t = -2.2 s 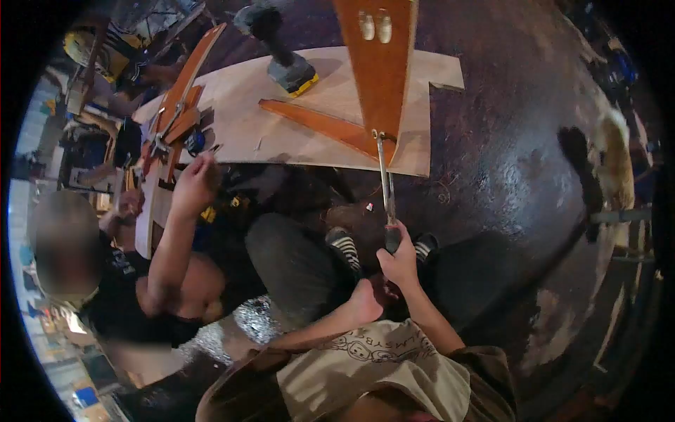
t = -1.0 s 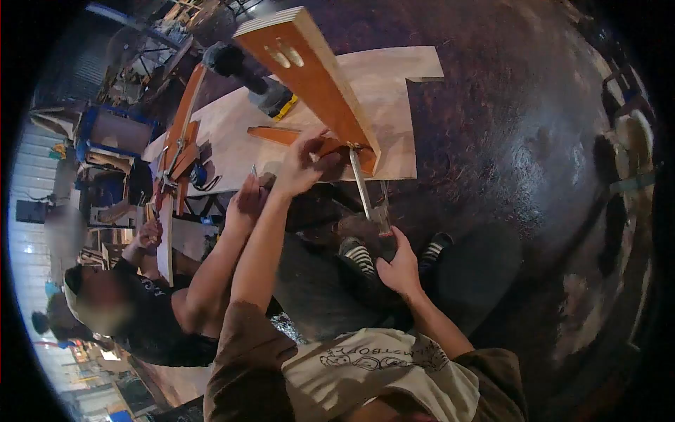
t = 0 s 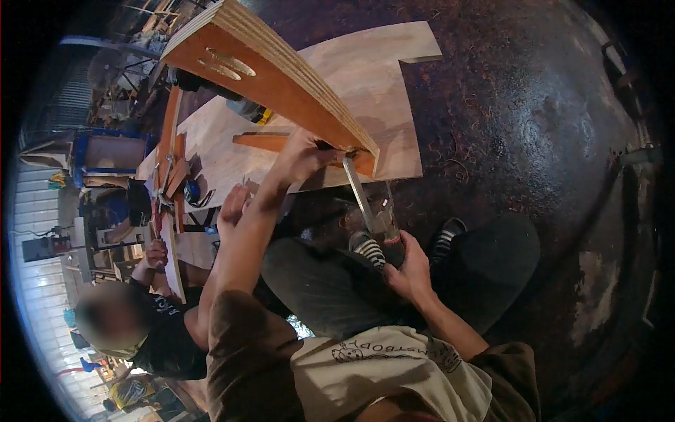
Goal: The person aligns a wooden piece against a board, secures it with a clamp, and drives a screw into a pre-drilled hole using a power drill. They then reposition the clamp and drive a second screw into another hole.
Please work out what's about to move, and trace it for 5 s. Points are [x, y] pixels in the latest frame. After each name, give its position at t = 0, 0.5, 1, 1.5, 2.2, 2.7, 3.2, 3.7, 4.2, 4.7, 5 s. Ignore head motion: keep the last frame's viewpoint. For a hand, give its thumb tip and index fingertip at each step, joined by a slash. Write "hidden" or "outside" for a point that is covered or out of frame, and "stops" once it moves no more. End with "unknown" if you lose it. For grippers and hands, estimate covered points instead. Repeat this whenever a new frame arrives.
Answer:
metal locking C-clamp: [377, 219] [381, 215] [385, 213] [388, 213] [395, 206] [399, 199] [395, 203] [361, 252] stops
grey and yellow cordless drill: [227, 97] [227, 97] [227, 97] [227, 97] [227, 97] [227, 97] [227, 97] [227, 97] [227, 97] [219, 65] [133, 112]
wide varnished plank with pocket holes: [280, 90] [293, 80] [305, 76] [321, 70] [332, 61] [306, 81] [305, 77] [318, 88] [277, 100] [216, 147] [216, 147]
narrow varnished wooden rail: [280, 142] [280, 143] [280, 143] [276, 148] [272, 149] [259, 153] [262, 152] [272, 150] [257, 156] [259, 175] [259, 175]
left hand: [339, 156]/[347, 141] [341, 156]/[348, 142] [343, 153]/[348, 138] [340, 157]/[348, 140] [335, 161]/[338, 144] [328, 177]/[324, 140] [331, 176]/[332, 144] [344, 168]/[336, 136] [326, 178]/[316, 150] [222, 156]/[222, 151] [171, 177]/[175, 171]
right hand: [387, 263]/[400, 229] [388, 260]/[400, 228] [391, 261]/[395, 235] [386, 262]/[391, 235] [384, 259]/[393, 236] [383, 255]/[393, 235] [387, 258]/[392, 235] [383, 249]/[385, 223] [218, 109]/[221, 78] [198, 77]/[200, 63] [101, 119]/[106, 116]

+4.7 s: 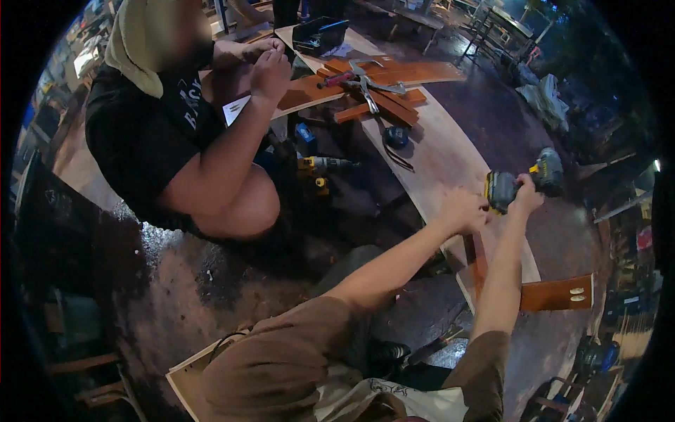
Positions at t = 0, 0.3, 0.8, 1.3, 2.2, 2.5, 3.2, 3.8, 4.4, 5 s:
grey and yellow cordless drill: [524, 183] [566, 211] [493, 399] [476, 399] [472, 405] [476, 410] [482, 407] [486, 404] [494, 401] [494, 400]
small metal screw: hidden hidden hidden hidden hidden [478, 270] [491, 305] [493, 302] [491, 304] [485, 301]
left hand: [485, 215]/[481, 206] [477, 173]/[473, 169] [424, 173]/[429, 173] [438, 208]/[438, 208] [461, 203]/[461, 199] [476, 268]/[482, 267] [490, 293]/[493, 297] [492, 291]/[494, 294] [492, 293]/[491, 295] [486, 298]/[486, 299]
right hand: [521, 170]/[529, 170] [575, 189]/[574, 193] [498, 403]/[520, 361] [487, 410]/[501, 380] [482, 412]/[496, 384] [477, 410]/[496, 387] [478, 407]/[501, 386] [482, 401]/[504, 381] [492, 395]/[513, 379] [490, 390]/[510, 376]

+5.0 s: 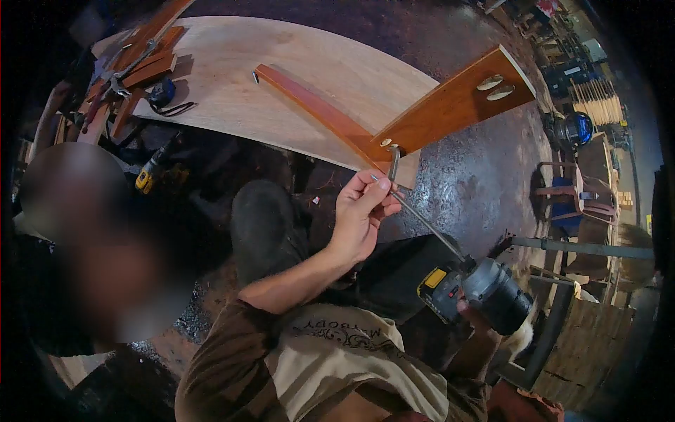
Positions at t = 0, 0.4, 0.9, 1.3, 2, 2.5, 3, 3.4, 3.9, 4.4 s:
grey and yellow cordless drill: [480, 295] [504, 262] [517, 201] [504, 194] [496, 180] [493, 179] [487, 169] [491, 171] [489, 174] [502, 176]
left hand: [377, 176]/[378, 176] [365, 146]/[363, 136] [366, 143]/[379, 134] [365, 154]/[379, 130] [367, 158]/[379, 135] [369, 158]/[383, 133] [368, 157]/[385, 133] [370, 158]/[386, 135] [381, 149]/[385, 123] [387, 141]/[388, 133]
right hand: [462, 296]/[483, 261] [476, 275]/[497, 238] [494, 227]/[513, 193] [487, 208]/[497, 186] [479, 197]/[487, 164] [474, 196]/[481, 155] [467, 186]/[477, 138] [469, 191]/[470, 142] [473, 194]/[465, 147] [479, 207]/[487, 155]

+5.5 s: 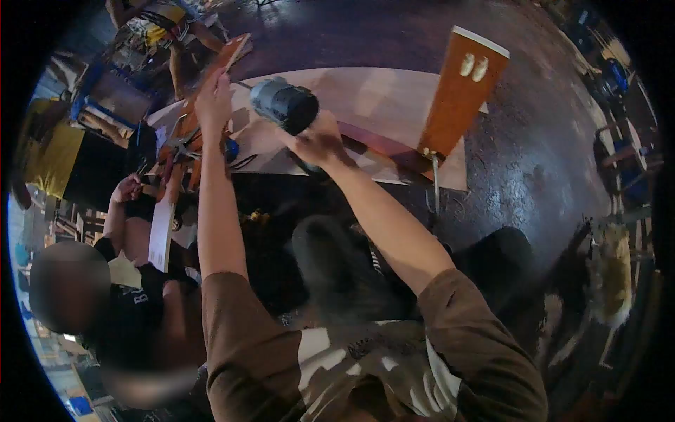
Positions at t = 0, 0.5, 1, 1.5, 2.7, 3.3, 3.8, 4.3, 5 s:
metal locking C-clamp: [435, 203] [435, 203] [435, 203] [435, 203] [435, 203] [435, 203] [435, 203] [409, 229] [422, 217]
grey and yellow cordless drill: [293, 118] [294, 134] stops
wide varnished plank with pocket holes: [461, 95] [461, 95] [398, 101] [443, 105] [456, 99] [464, 108] [435, 108] [459, 103] [459, 103]
narrow varnished wooden rail: [380, 146] [380, 146] [375, 115] [372, 115] [369, 119] [362, 123] [364, 125] [372, 143] [372, 143]
left hand: [224, 72]/[221, 65] [207, 96]/[198, 89] [405, 163]/[417, 134] [407, 152]/[410, 145] [412, 153]/[412, 148] [403, 165]/[408, 149] [408, 162]/[412, 146] [419, 226]/[408, 212] [443, 248]/[427, 220]
right hand: [280, 133]/[284, 113] [385, 172]/[391, 146] [437, 178]/[445, 148] [435, 175]/[442, 150] [440, 162]/[444, 151] [443, 166]/[451, 150] [464, 161]/[465, 155] [432, 275]/[424, 264] [433, 282]/[429, 261]

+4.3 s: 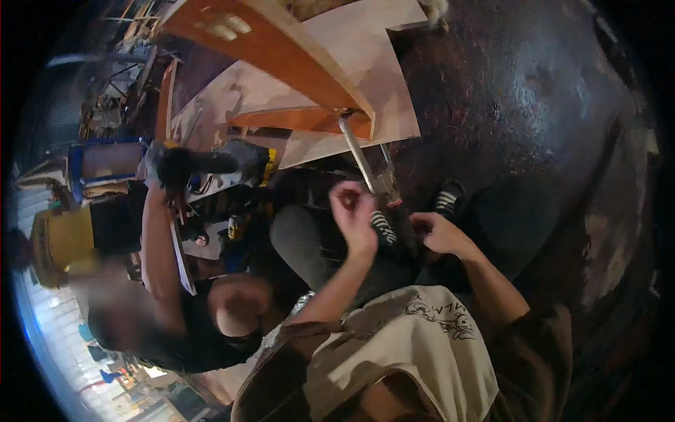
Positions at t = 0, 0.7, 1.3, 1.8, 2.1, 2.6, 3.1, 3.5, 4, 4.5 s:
metal locking C-clamp: [380, 188] [383, 174] [384, 176] [381, 178] [383, 179] [382, 180] [377, 188] [371, 199] [363, 236] [363, 242]
wide varnished plank with pocket holes: [285, 58] [285, 58] [285, 58] [285, 58] [285, 58] [285, 58] [285, 58] [274, 58] [314, 60] [321, 56]
narrow varnished wooden rail: [298, 120] [298, 120] [298, 120] [298, 120] [298, 120] [298, 120] [298, 120] [293, 128] [263, 120] [263, 119]
left hand: [368, 193]/[351, 181] [412, 207]/[384, 179] [412, 205]/[383, 181] [412, 203]/[398, 182] [413, 203]/[400, 182] [411, 203]/[399, 184] [401, 216]/[387, 183] [330, 131]/[322, 99] [338, 130]/[349, 110] [337, 125]/[344, 115]
right hand: [413, 236]/[402, 225] [417, 244]/[408, 220] [409, 251]/[403, 189] [409, 253]/[414, 200] [416, 253]/[412, 246] [412, 255]/[419, 227] [390, 246]/[399, 195] [394, 247]/[397, 201] [388, 250]/[392, 206] [384, 250]/[389, 207]

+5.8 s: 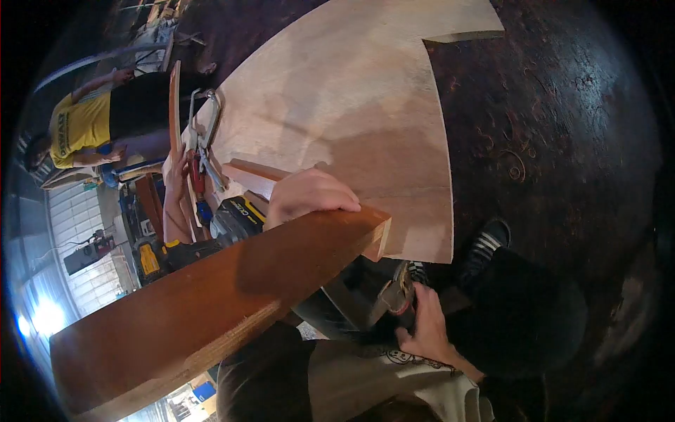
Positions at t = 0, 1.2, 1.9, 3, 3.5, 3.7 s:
metal locking C-clamp: [388, 298] [389, 301] [388, 297] [386, 289] [391, 284] [399, 274]
wide varnished plank with pocket holes: [221, 301] [217, 303] [205, 313] [153, 332] [154, 243] [165, 250]
narrow varnished wooden rail: [255, 180] [251, 180] [247, 179] [361, 222] [262, 181] [260, 180]
left hand: [330, 229]/[348, 204] [314, 224]/[334, 202] [321, 222]/[338, 195] [336, 235]/[334, 206] [337, 219]/[340, 200] [337, 227]/[333, 207]

